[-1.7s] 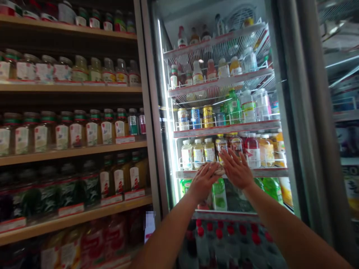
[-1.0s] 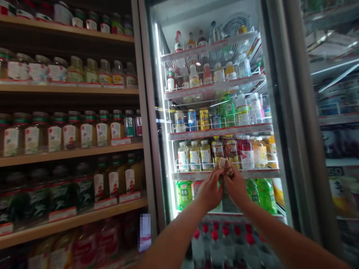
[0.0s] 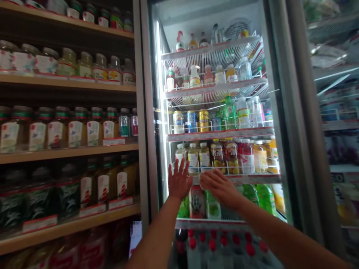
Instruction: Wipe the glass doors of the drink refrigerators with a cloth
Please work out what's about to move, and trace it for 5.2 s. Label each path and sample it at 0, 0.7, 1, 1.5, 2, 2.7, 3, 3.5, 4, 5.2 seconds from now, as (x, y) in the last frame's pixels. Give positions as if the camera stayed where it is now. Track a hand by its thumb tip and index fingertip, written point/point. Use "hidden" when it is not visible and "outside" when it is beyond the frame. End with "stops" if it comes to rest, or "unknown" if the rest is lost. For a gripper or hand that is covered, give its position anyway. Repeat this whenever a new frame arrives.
small white cloth: (204, 180) (204, 194) (206, 174) (204, 191) (203, 193) (204, 181) (203, 172) (205, 171) (197, 182) (208, 175)
right hand: (210, 189)/(199, 183) (207, 199)/(197, 194) (213, 186)/(203, 177) (215, 196)/(201, 191) (210, 200)/(198, 195) (210, 189)/(199, 182) (211, 186)/(199, 178) (212, 184)/(200, 176) (207, 191)/(195, 184) (216, 189)/(204, 182)

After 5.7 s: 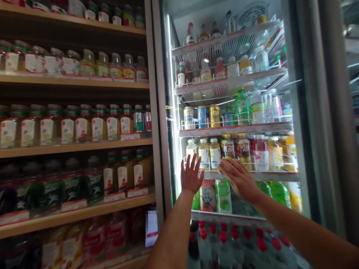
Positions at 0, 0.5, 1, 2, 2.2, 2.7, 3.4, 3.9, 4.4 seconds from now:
small white cloth: (222, 166) (219, 180) (221, 193) (217, 178) (217, 187) (216, 198) (223, 170) (225, 176) (228, 196)
right hand: (228, 181)/(217, 173) (228, 187)/(216, 181) (229, 197)/(215, 193) (227, 191)/(214, 185) (225, 196)/(213, 189) (225, 201)/(212, 195) (229, 185)/(217, 178) (233, 187)/(223, 180) (236, 196)/(224, 191)

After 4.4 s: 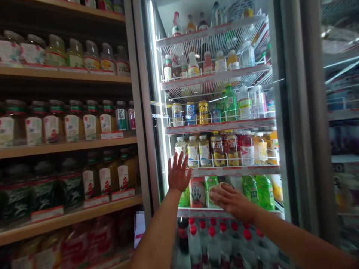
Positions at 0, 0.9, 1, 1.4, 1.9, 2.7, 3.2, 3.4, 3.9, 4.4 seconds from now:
small white cloth: (214, 193) (229, 186) (235, 168) (241, 170) (231, 162) (200, 171) (209, 186) (224, 174) (229, 168) (213, 182)
right hand: (222, 193)/(211, 188) (239, 193)/(226, 189) (243, 181)/(232, 174) (251, 183)/(239, 176) (239, 179)/(228, 169) (208, 184)/(195, 179) (215, 198)/(204, 194) (231, 181)/(217, 176) (236, 177)/(225, 167) (219, 184)/(207, 179)

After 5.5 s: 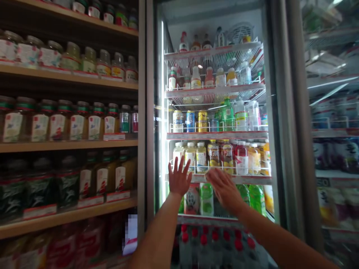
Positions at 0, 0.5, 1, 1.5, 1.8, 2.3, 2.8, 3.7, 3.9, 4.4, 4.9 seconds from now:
small white cloth: (209, 176) (208, 197) (212, 196) (205, 181) (203, 198) (209, 202) (208, 199) (212, 203) (220, 163) (212, 166) (203, 181)
right hand: (216, 187)/(206, 178) (216, 195)/(205, 190) (221, 198)/(209, 194) (213, 189)/(202, 183) (209, 199)/(200, 193) (215, 204)/(203, 199) (217, 202)/(203, 198) (221, 206)/(206, 201) (224, 178)/(215, 166) (216, 181)/(207, 171) (210, 191)/(199, 183)

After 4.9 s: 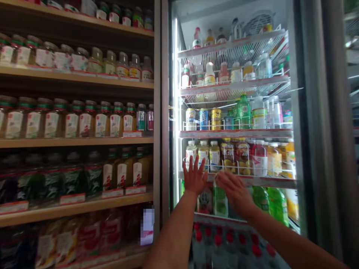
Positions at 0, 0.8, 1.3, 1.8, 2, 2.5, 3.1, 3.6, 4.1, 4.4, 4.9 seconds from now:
small white cloth: (219, 179) (226, 166) (229, 173) (224, 186) (223, 199) (223, 185) (218, 171) (220, 173) (213, 190) (217, 179) (216, 177)
right hand: (226, 189)/(215, 181) (231, 182)/(221, 171) (234, 188)/(224, 177) (234, 196)/(222, 187) (232, 209)/(218, 203) (229, 196)/(218, 188) (222, 185)/(214, 175) (226, 187)/(216, 177) (222, 200)/(210, 192) (223, 193)/(212, 184) (222, 193)/(211, 184)

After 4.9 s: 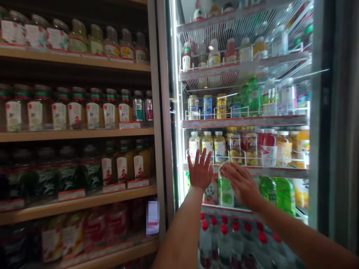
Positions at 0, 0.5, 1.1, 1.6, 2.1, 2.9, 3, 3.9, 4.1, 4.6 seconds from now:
small white cloth: (223, 169) (222, 190) (225, 189) (241, 174) (271, 166) (299, 185) (312, 179) (255, 160) (231, 204) (213, 207)
right hand: (231, 185)/(219, 175) (231, 197)/(219, 190) (233, 199)/(220, 193) (250, 188)/(239, 179) (273, 183)/(270, 173) (308, 201)/(301, 190) (313, 195)/(315, 182) (260, 178)/(255, 167) (239, 209)/(226, 201) (214, 214)/(207, 207)

